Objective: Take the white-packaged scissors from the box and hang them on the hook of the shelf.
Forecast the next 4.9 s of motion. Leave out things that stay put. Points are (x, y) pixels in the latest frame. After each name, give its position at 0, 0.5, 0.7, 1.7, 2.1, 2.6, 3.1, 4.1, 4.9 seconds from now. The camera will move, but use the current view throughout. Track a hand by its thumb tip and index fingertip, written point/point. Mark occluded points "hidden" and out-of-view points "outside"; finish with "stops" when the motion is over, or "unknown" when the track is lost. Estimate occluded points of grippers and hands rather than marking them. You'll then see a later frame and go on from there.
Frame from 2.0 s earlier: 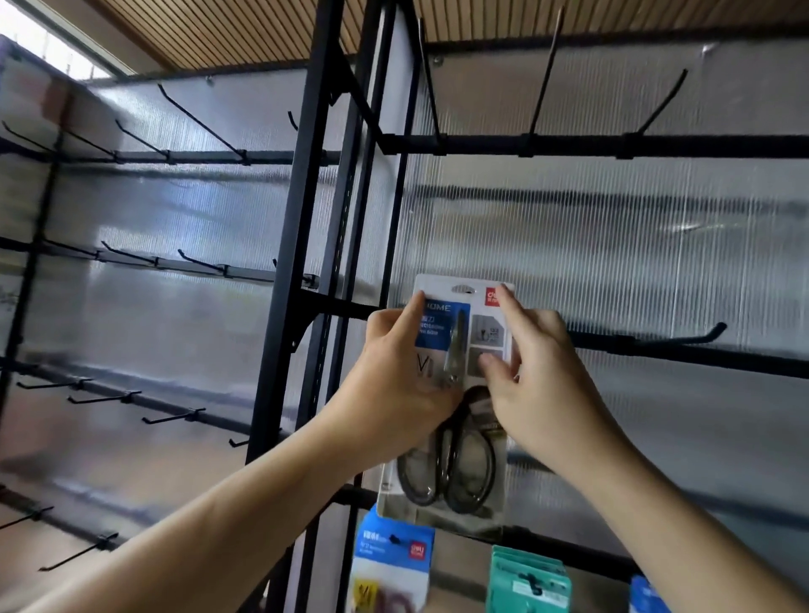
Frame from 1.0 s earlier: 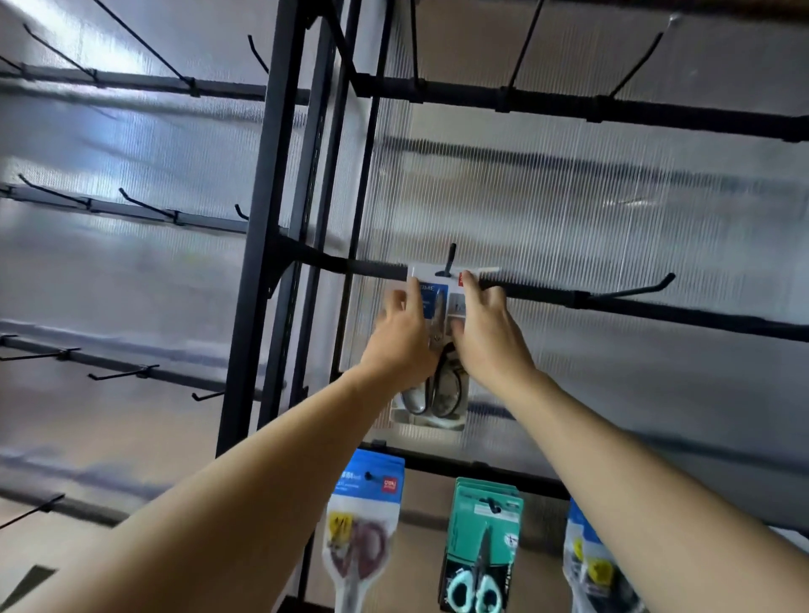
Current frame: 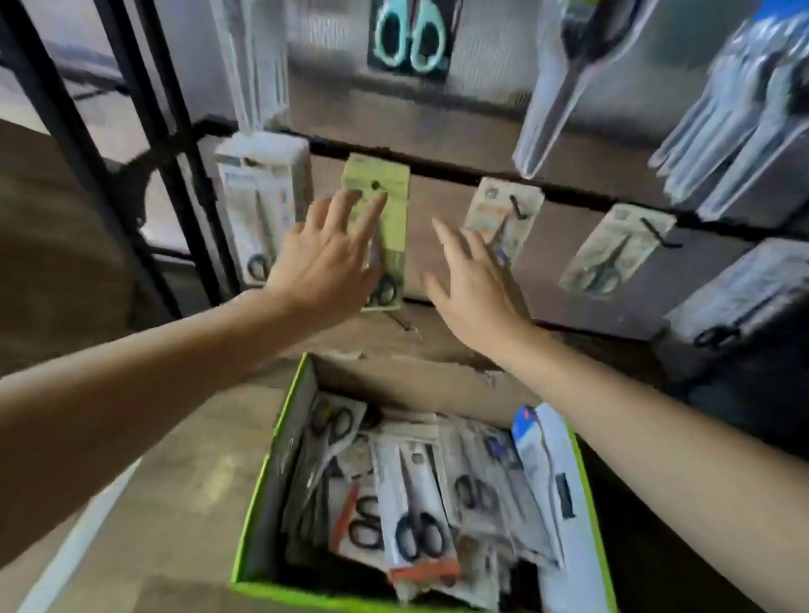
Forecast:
white-packaged scissors: (473, 478) (473, 478) (469, 478) (473, 412) (461, 404) (401, 320) (320, 295) (277, 252) (284, 216)
left hand: (382, 261)/(378, 187) (414, 436)/(422, 382) (418, 467)/(427, 423) (442, 434)/(448, 428) (444, 343)/(452, 341) (336, 302)/(330, 295) (299, 254)/(306, 242) (218, 194)/(220, 141) (262, 255)/(239, 191)
right hand: (426, 265)/(439, 209) (434, 433)/(427, 402) (485, 483)/(441, 464) (476, 394)/(488, 385) (470, 359)/(478, 358) (455, 353)/(458, 334) (336, 250)/(334, 246) (276, 187)/(281, 142) (283, 244)/(282, 172)

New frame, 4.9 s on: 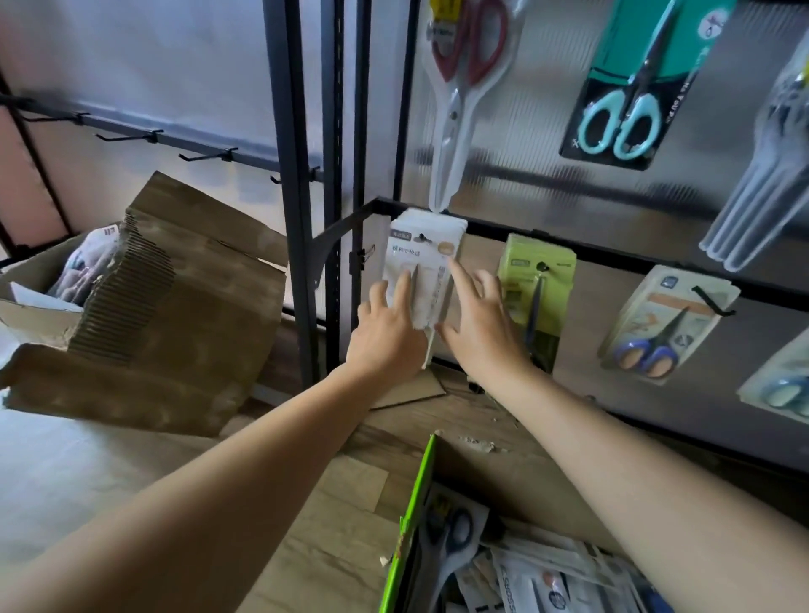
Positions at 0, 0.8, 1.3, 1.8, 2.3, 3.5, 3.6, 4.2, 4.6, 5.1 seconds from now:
white-packaged scissors: (421, 291) (391, 284) (391, 284) (391, 284) (391, 284) (391, 284) (391, 284) hidden hidden hidden
white-packaged scissors: hidden outside (640, 584) (642, 530) (578, 503) (538, 381) (518, 362) (424, 317) (413, 310) (419, 298)
left hand: (419, 328)/(406, 266) (594, 602)/(615, 534) (573, 535)/(592, 521) (680, 579)/(629, 490) (545, 487)/(566, 481) (520, 309)/(531, 293) (502, 290)/(512, 275) (398, 229)/(393, 217) (389, 244)/(395, 202) (411, 322)/(408, 261)
right hand: (438, 319)/(451, 251) outside (671, 585)/(644, 562) (668, 458)/(676, 474) (612, 445)/(619, 391) (563, 345)/(569, 297) (545, 324)/(550, 259) (455, 278)/(459, 215) (460, 272)/(456, 211) (442, 293)/(452, 233)

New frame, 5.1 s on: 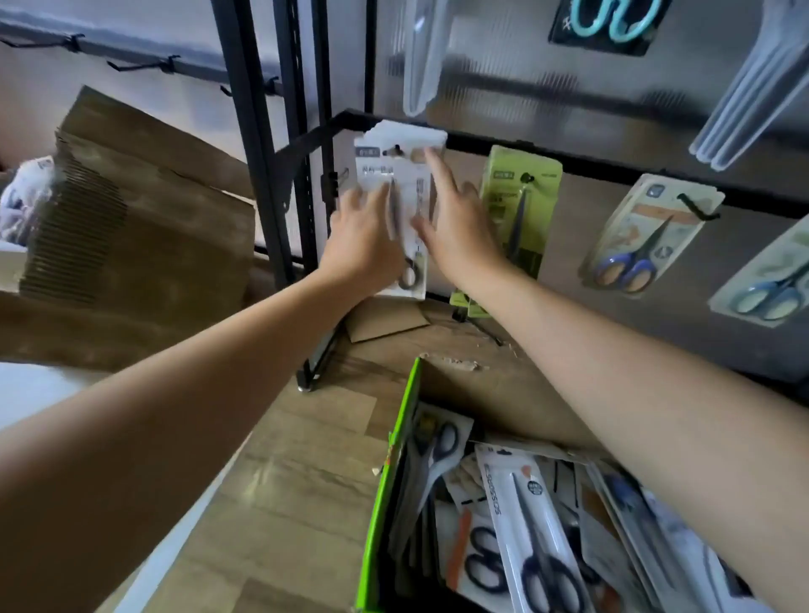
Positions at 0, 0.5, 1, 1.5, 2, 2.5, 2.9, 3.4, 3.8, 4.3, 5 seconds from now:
white-packaged scissors: (397, 221) (378, 213) (378, 213) (378, 213) (378, 213) (378, 213) (378, 213) hidden hidden hidden hidden
white-packaged scissors: (607, 541) (607, 541) (593, 556) (602, 446) (576, 393) (507, 358) (454, 303) (396, 240) (392, 238) (395, 229) (382, 223)
left hand: (389, 243)/(382, 176) (515, 414)/(526, 359) (572, 586)/(574, 523) (575, 476)/(560, 428) (531, 395)/(533, 400) (494, 322)/(481, 302) (413, 241)/(420, 241) (351, 152)/(350, 115) (357, 163)/(375, 127) (385, 195)/(372, 138) (473, 358)/(477, 292)
right hand: (421, 210)/(430, 140) (558, 418)/(554, 373) outside/(570, 525) (653, 429)/(624, 410) (661, 359)/(633, 335) (540, 348)/(559, 351) (483, 320)/(490, 329) (416, 192)/(426, 187) (413, 187)/(414, 172) (411, 191)/(428, 179) (499, 357)/(505, 319)

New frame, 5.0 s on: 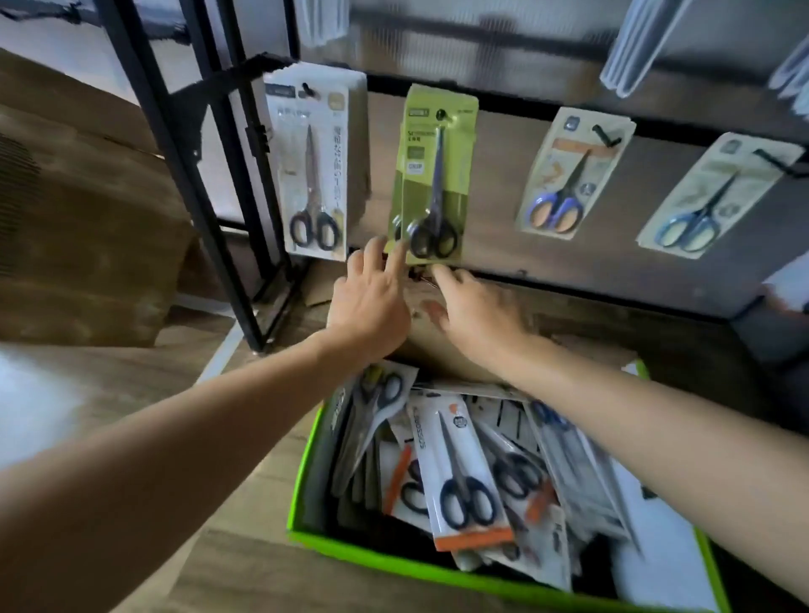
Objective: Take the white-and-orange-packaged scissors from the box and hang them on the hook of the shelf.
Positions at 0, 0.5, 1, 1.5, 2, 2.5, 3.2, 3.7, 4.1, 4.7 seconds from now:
two white-and-orange scissor packs: (456, 471) (456, 471) (460, 477) (525, 472) (497, 399) (529, 333) (617, 289) outside outside outside
left hand: (397, 298)/(398, 233) (503, 481)/(507, 433) (478, 465)/(477, 440) (422, 403)/(412, 397) (447, 327)/(458, 323) (520, 245)/(524, 252) (617, 160)/(602, 194) outside outside outside
right hand: (421, 295)/(429, 259) (504, 478)/(528, 460) (502, 434)/(530, 456) (527, 459)/(514, 446) (502, 366)/(510, 373) (547, 293)/(545, 296) (664, 173)/(646, 197) outside outside outside

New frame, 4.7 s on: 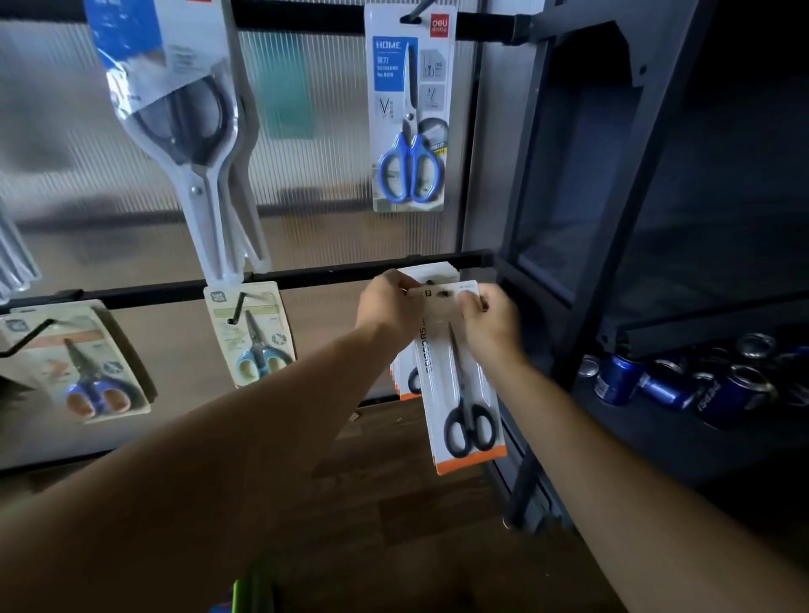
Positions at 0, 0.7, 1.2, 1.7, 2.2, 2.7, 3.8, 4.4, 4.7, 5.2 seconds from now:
two white-and-orange scissor packs: (456, 377) (426, 342) (404, 360) stops
left hand: (410, 294)/(422, 292) (415, 341)/(404, 291) (153, 579)/(184, 498) outside outside outside outside unknown
right hand: (464, 293)/(460, 299) (452, 303)/(467, 305) (207, 549)/(246, 501) outside outside outside outside outside outside outside

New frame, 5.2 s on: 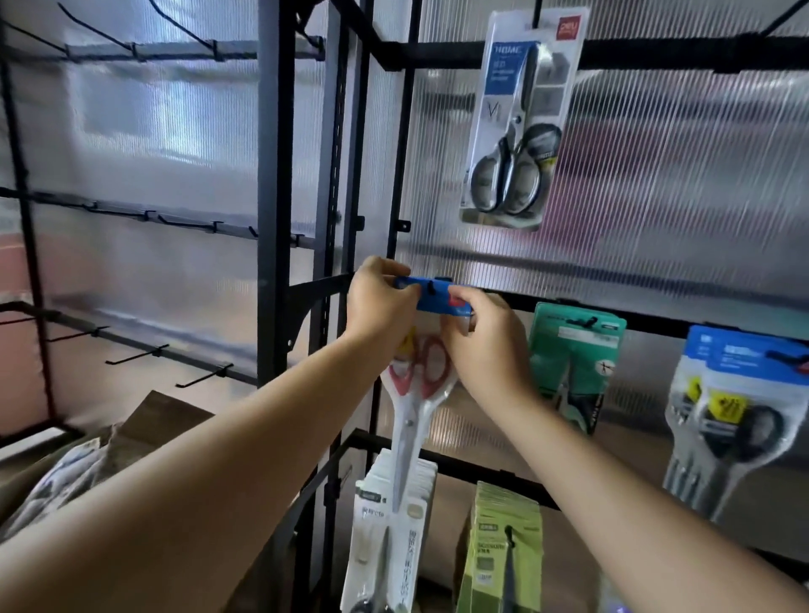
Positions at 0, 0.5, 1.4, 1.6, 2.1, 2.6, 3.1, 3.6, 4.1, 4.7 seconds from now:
left hand: (410, 282)/(404, 266) (419, 435)/(401, 375) outside outside outside outside outside outside outside outside
right hand: (450, 318)/(449, 282) (451, 469)/(459, 406) outside outside outside outside outside outside outside outside

